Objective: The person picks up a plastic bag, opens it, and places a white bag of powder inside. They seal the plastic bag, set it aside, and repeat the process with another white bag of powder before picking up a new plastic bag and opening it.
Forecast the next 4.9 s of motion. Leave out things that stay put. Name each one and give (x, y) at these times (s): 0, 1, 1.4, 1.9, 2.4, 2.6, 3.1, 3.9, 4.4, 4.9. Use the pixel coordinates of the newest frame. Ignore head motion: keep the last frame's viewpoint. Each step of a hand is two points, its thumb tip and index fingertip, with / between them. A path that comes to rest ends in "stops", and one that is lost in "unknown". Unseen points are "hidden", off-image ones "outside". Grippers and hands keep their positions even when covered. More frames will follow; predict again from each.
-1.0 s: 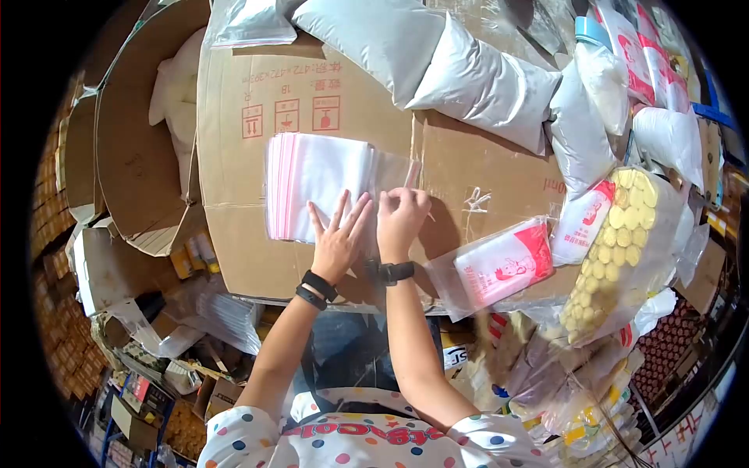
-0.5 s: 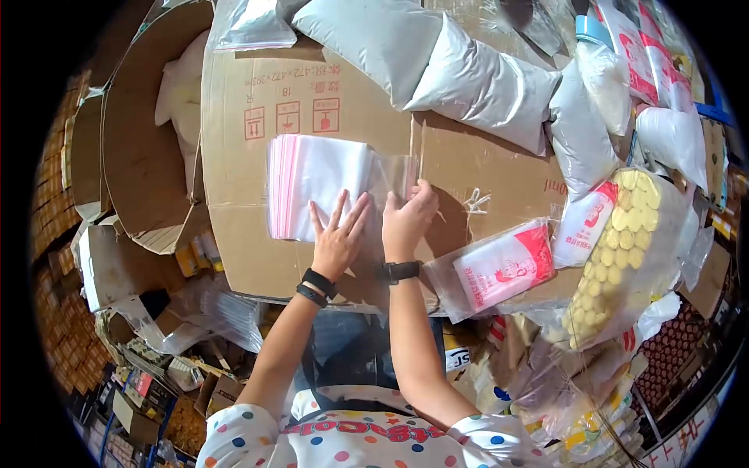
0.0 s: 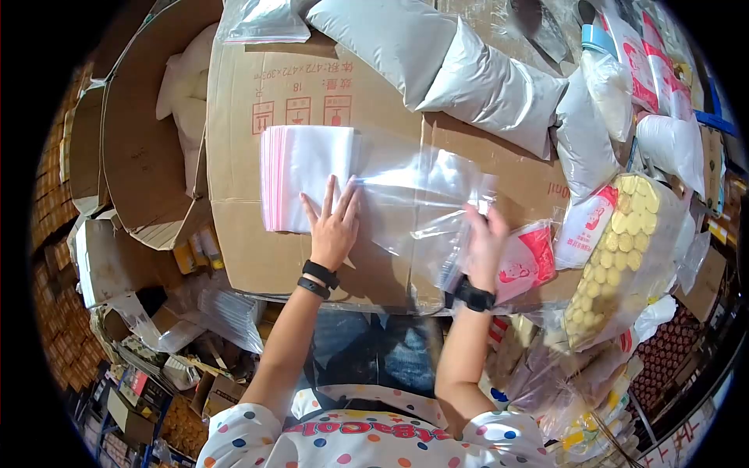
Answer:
clear plastic bag: (421, 213) (375, 247) (332, 280) (253, 345) (211, 408) (196, 413) (195, 387) (352, 414) (388, 316) (367, 274)
left hand: (353, 213)/(358, 188) (343, 298)/(338, 277) (305, 325)/(307, 315) (246, 365)/(254, 356) (225, 423)/(225, 416) (223, 438)/(216, 425) (206, 411)/(195, 411) (313, 384)/(321, 391) (322, 314)/(318, 311) (271, 272)/(262, 271)
right hand: (471, 206)/(469, 213) (350, 289)/(350, 286) (312, 319)/(323, 315) (260, 353)/(265, 347) (224, 428)/(233, 417) (219, 428)/(225, 421) (217, 389)/(221, 380) (378, 435)/(371, 427) (402, 335)/(416, 325) (422, 298)/(432, 287)

